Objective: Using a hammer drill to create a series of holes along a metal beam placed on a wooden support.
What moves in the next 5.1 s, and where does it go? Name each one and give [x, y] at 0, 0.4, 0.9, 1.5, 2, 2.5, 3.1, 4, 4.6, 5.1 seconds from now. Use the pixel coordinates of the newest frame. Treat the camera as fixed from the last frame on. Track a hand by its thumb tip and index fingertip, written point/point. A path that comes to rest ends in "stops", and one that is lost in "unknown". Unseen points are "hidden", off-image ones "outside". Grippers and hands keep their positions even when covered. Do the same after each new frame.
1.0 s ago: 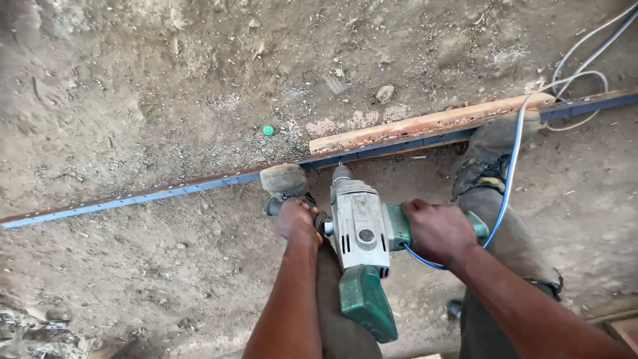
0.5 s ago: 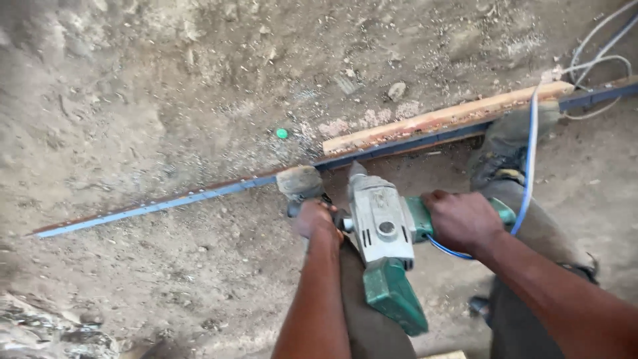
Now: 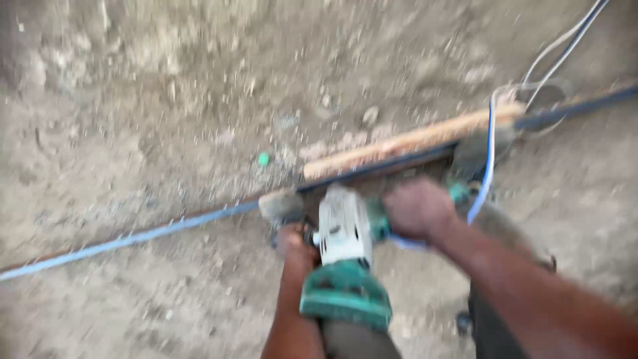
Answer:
grey and green hammer drill: [345, 235] [370, 243] [348, 268] [337, 262] [339, 265] [326, 259] [331, 254] [330, 252] [317, 252] [382, 317]
left hand: [300, 227]/[302, 229] [311, 232]/[315, 237] [284, 244]/[292, 251] [274, 240]/[280, 246] [278, 246]/[284, 251] [270, 244]/[276, 248] [269, 239]/[278, 240] [272, 239]/[283, 233] [278, 235]/[278, 238] [310, 290]/[312, 299]
right hand: [402, 215]/[407, 224] [413, 231]/[412, 225] [398, 266]/[393, 256] [385, 260]/[378, 249] [386, 257]/[380, 244] [374, 251]/[373, 243] [370, 247]/[372, 237] [377, 236]/[377, 235] [359, 241]/[362, 235] [451, 311]/[439, 297]

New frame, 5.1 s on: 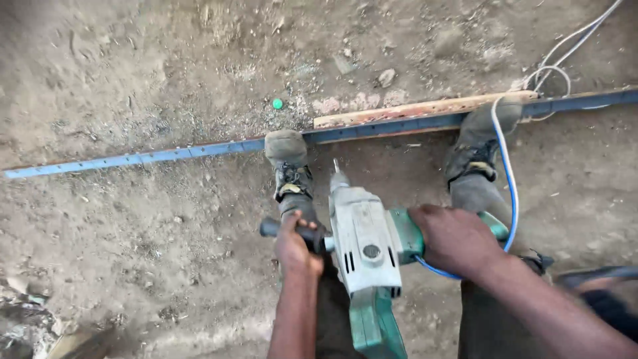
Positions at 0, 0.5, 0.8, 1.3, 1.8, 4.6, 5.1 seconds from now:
grey and green hammer drill: [366, 244] [546, 293] [546, 316] [436, 357] [476, 342] hidden hidden
long blue-grey metal beam: [387, 128] [387, 128] [387, 128] [387, 128] [387, 128] [381, 120] [383, 112]
left hand: [300, 214]/[300, 223] [440, 264]/[435, 270] [445, 276]/[443, 285] [355, 304]/[347, 314] [391, 296]/[387, 304] unknown
right hand: [433, 241]/[424, 231] outside/[579, 242] [636, 301]/[579, 253] outside/[491, 308] [524, 341]/[503, 290] [430, 280]/[422, 281] [423, 113]/[421, 115]

